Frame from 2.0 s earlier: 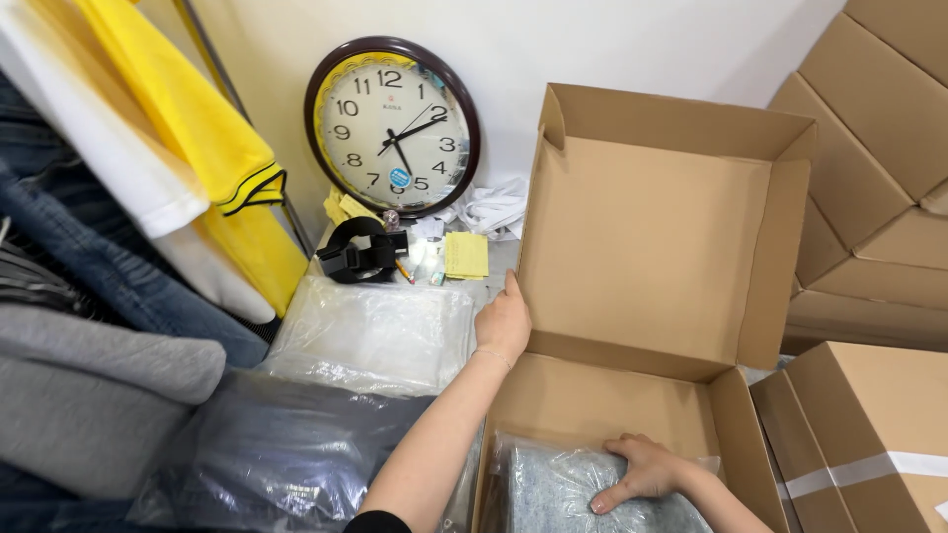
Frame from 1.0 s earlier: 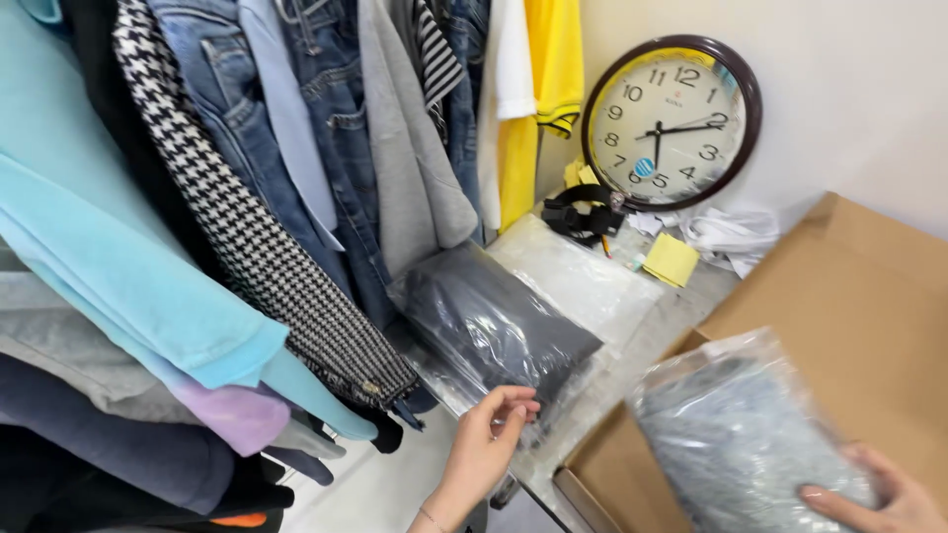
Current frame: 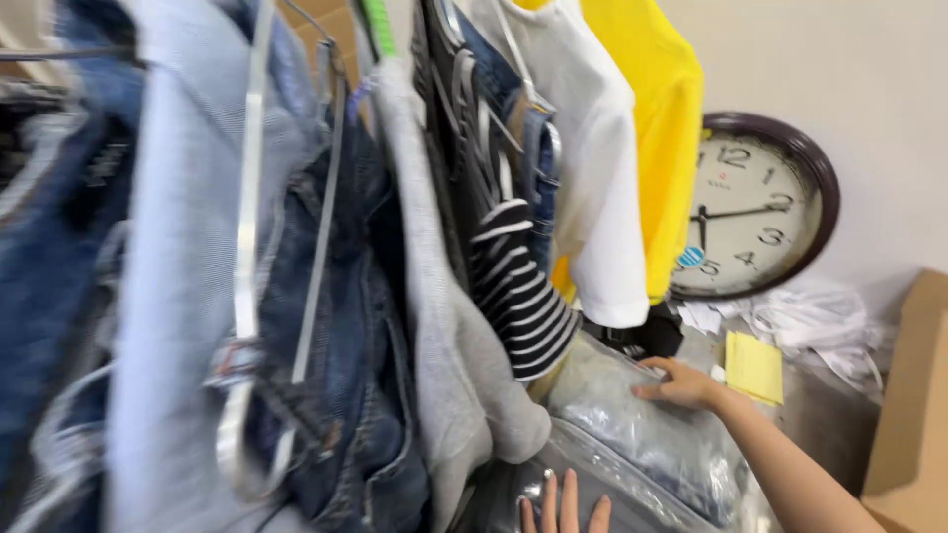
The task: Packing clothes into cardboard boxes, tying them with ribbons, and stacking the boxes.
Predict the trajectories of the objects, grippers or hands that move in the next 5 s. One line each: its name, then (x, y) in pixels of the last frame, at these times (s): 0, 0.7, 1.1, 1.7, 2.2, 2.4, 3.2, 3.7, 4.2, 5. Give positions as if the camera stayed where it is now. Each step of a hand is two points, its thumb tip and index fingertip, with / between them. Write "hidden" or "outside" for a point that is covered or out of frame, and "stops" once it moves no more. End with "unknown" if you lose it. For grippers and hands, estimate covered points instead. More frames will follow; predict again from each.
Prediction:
brown cardboard mailer box: (911, 429) outside outside outside outside outside outside outside outside outside
bagged light-wash jeans: (644, 422) (616, 391) stops
left hand: (603, 510)/(607, 499) (947, 442)/(898, 413) (847, 363)/(860, 337) outside outside outside outside outside outside outside
right hand: (632, 389)/(637, 364) outside outside outside outside outside outside unknown

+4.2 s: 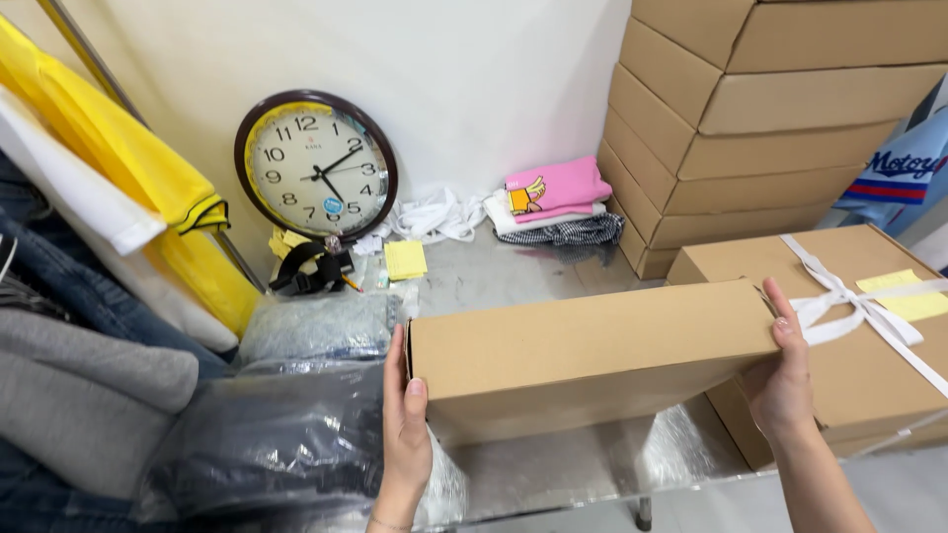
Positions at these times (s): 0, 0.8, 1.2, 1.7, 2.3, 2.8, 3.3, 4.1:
brown cardboard mailer box: (590, 360) (564, 390) (641, 143) outside outside outside hidden hidden
brown cardboard mailer box: (837, 326) (837, 326) (837, 326) (837, 326) (837, 326) (837, 326) (802, 361) (655, 347)
left hand: (415, 379)/(397, 331) (442, 471)/(432, 452) (458, 305)/(437, 261) outside outside (696, 209)/(649, 194) (727, 333)/(676, 334) (539, 328)/(538, 328)
right hand: (779, 323)/(767, 281) (728, 446)/(722, 432) (906, 249)/(879, 222) outside outside (943, 182)/outside outside (890, 331)/(834, 312)

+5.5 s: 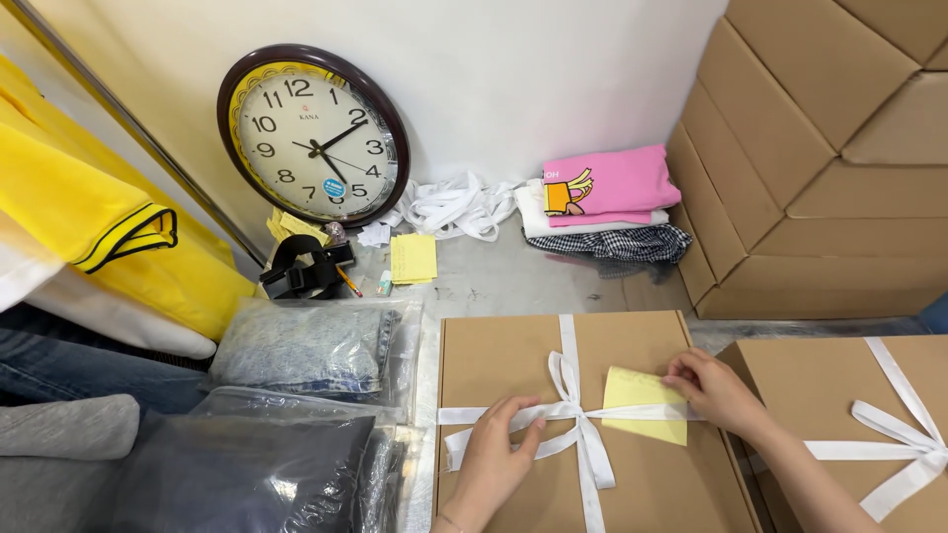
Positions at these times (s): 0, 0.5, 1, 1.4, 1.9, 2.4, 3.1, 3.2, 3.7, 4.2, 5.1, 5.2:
brown cardboard mailer box: (578, 422) (578, 422) (578, 422) (578, 422) (578, 422) (580, 432) (554, 419) (559, 422) (576, 453) stops
white ribbon: (575, 412) (575, 412) (575, 412) (575, 412) (583, 400) (560, 417) (560, 407) (564, 408) (570, 381) (561, 381) (576, 399) (575, 406)
yellow paper note: (646, 404) (540, 328) (415, 261) stops
left hand: (539, 420)/(541, 404) (512, 321)/(512, 321) (398, 272)/(390, 271) (485, 318)/(482, 307) (550, 416)/(548, 413) (512, 475)/(518, 488) (548, 417)/(554, 431) (557, 408)/(562, 422) (376, 397)/(393, 408) (490, 497)/(486, 467) (574, 414)/(561, 390) (579, 426)/(564, 407)
right hand: (667, 379)/(674, 384) (565, 307)/(569, 296) (603, 321)/(597, 307) (613, 387)/(605, 383) (606, 430)/(606, 441) (606, 432)/(618, 457) (572, 424)/(579, 427) (576, 423)/(586, 429) (617, 417)/(619, 419) (562, 434)/(560, 410) (908, 497)/(920, 477) (798, 477)/(791, 458)

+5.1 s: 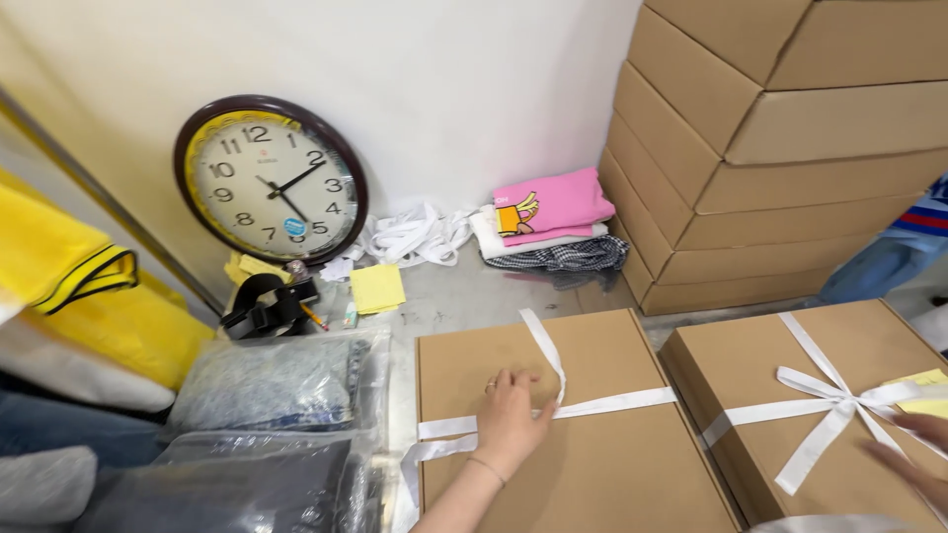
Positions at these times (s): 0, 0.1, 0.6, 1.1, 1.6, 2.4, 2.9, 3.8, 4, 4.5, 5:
white ribbon: (551, 407) (553, 412) (558, 435) (534, 418) (593, 269) (706, 51) (429, 119) (432, 304) (391, 314) (419, 289) (470, 457)
left hand: (550, 409)/(536, 389) (556, 423)/(540, 407) (403, 362)/(384, 340) (525, 415)/(513, 408) (574, 281)/(593, 295) (676, 104)/(686, 152) outside (248, 194)/(302, 184) (373, 179)/(432, 160) (396, 310)/(405, 339) (424, 375)/(383, 364)
right hand: (833, 433)/(840, 415) (747, 432)/(740, 418) (560, 438)/(581, 435) (542, 416)/(558, 414) (601, 226)/(603, 262) outside (638, 347)/(607, 359) (363, 172)/(380, 201) (242, 35)/(280, 97) outside/(691, 52) (532, 431)/(528, 360)

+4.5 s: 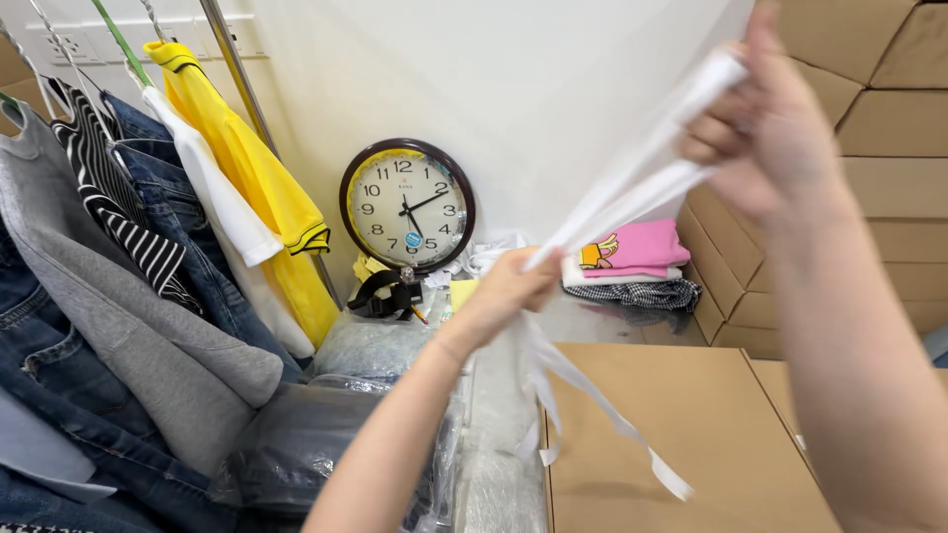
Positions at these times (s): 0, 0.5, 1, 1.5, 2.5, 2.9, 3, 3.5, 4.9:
brown cardboard mailer box: (667, 444) (667, 444) (667, 444) (667, 444) (667, 444) (656, 396) (653, 381) (642, 334) (594, 428)
white ribbon: (585, 230) (579, 379) (603, 344) (650, 349) (560, 287) (503, 262) (507, 264) (515, 253) hidden
left hand: (558, 251)/(555, 277) (551, 319)/(518, 312) (596, 239)/(584, 263) (598, 364)/(588, 372) (573, 276)/(573, 278) (506, 261)/(502, 239) (515, 270)/(500, 243) (549, 356)/(534, 341) (484, 499)/(476, 502)
right hand: (752, 27)/(753, 113) (615, 404)/(613, 354) (587, 339)/(592, 349) (665, 263)/(636, 277) (590, 266)/(584, 257) (594, 295)/(590, 295) (594, 293)/(589, 293) (711, 351)/(707, 347) (736, 470)/(731, 491)

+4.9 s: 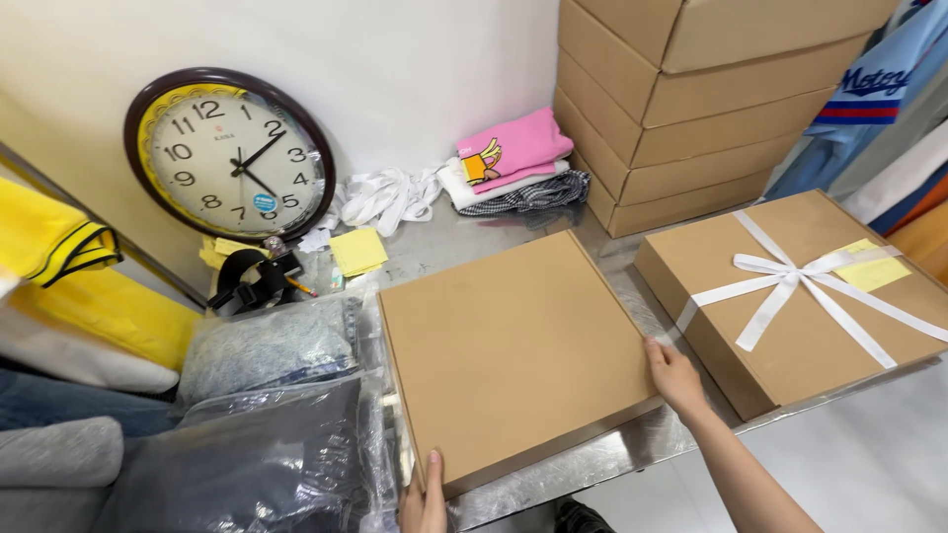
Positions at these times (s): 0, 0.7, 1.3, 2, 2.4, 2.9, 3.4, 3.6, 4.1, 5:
brown cardboard mailer box: (518, 355) (533, 358) (540, 344) (592, 244) (583, 241) (543, 315) (556, 324) (565, 337) (585, 343) (560, 154)
left hand: (431, 455)/(426, 455) (457, 446)/(445, 447) (442, 426)/(407, 417) (404, 270)/(393, 246) (438, 223)/(442, 233) (434, 359)/(453, 362) (514, 386)/(517, 401) (542, 420)/(544, 429) (592, 417)/(598, 399) (396, 192)/(386, 175)
right hand: (649, 337)/(647, 354) (670, 344)/(668, 366) (670, 367)/(663, 383) (642, 229)/(620, 216) (660, 230)/(650, 219) (597, 246)/(599, 244) (669, 372)/(678, 360) (680, 367)/(682, 363) (726, 316)/(702, 330) (569, 358)/(557, 315)

